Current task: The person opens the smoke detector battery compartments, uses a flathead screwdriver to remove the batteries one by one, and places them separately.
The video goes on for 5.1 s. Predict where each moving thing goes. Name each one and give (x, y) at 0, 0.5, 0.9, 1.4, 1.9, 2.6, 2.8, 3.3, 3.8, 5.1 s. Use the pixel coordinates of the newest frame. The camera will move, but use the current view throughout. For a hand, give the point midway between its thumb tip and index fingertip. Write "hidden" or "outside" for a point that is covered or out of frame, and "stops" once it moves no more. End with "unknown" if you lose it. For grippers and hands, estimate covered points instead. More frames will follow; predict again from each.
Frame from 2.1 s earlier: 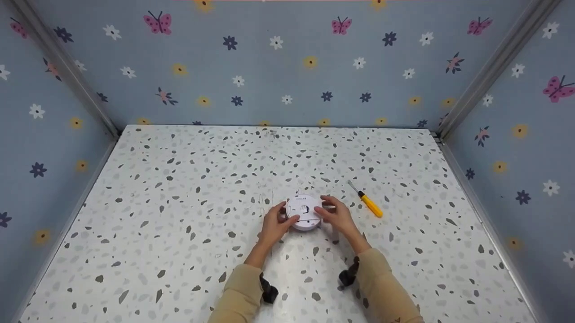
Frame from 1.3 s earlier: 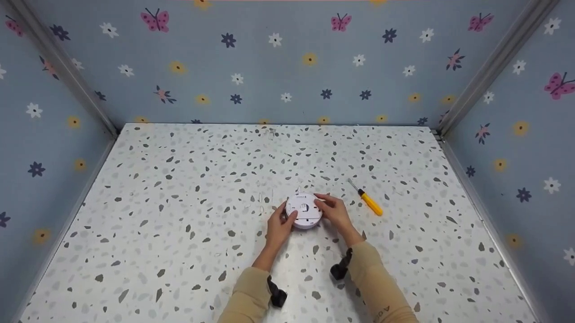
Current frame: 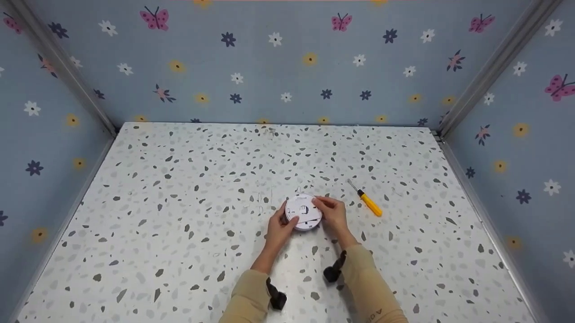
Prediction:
right hand: (308, 194) (309, 193) (308, 196) (304, 202) (299, 205) (296, 205) (296, 205) (295, 206) (295, 205) (304, 207)

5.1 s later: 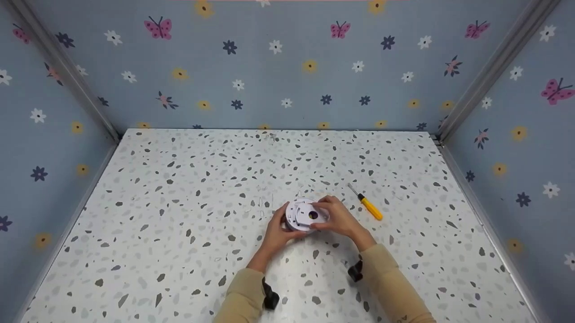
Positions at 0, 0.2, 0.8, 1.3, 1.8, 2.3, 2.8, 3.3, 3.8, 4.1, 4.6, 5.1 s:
white plastic detector back cover: (311, 214) (315, 214) (332, 213) (341, 213) (342, 215) stops
right hand: (305, 211) (310, 211) (326, 211) (336, 210) (336, 211) (335, 211) (342, 208) (354, 205) (363, 205) (368, 205) (371, 207) (371, 210)

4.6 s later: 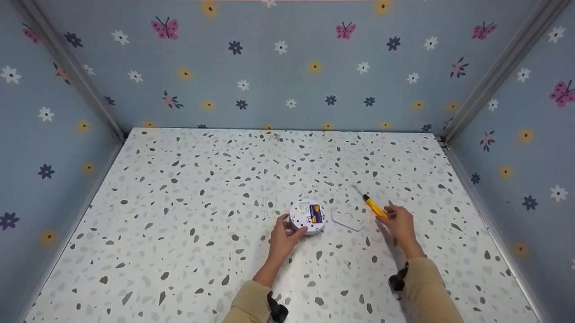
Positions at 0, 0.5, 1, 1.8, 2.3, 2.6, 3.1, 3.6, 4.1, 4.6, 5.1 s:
yellow-handled screwdriver: (371, 203) (371, 204) (371, 203) (372, 199) (372, 197) (371, 199) (366, 206) (362, 210) (355, 213) (350, 217) (347, 214)
left hand: (291, 216) (292, 219) (294, 221) (290, 218) (287, 213) (286, 210) (285, 205) (287, 202) (293, 206) stops
right hand: (375, 208) (375, 211) (376, 212) (378, 205) (382, 198) (382, 198) (378, 204) (376, 206) (372, 207) (367, 209) (360, 204)

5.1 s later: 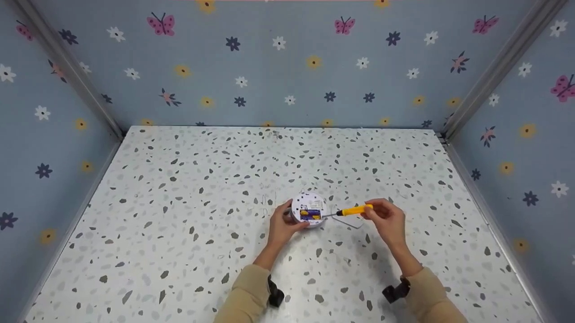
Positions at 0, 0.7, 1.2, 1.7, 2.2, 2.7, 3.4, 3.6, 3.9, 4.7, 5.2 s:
yellow-handled screwdriver: (347, 212) (341, 208) (339, 206) (334, 204) (333, 203) (332, 203) (338, 205) (339, 206) (341, 206) (344, 208) (346, 209)
right hand: (360, 201) (348, 194) (343, 191) (334, 188) (332, 186) (331, 188) (341, 189) (342, 190) (347, 190) (353, 194) (356, 196)

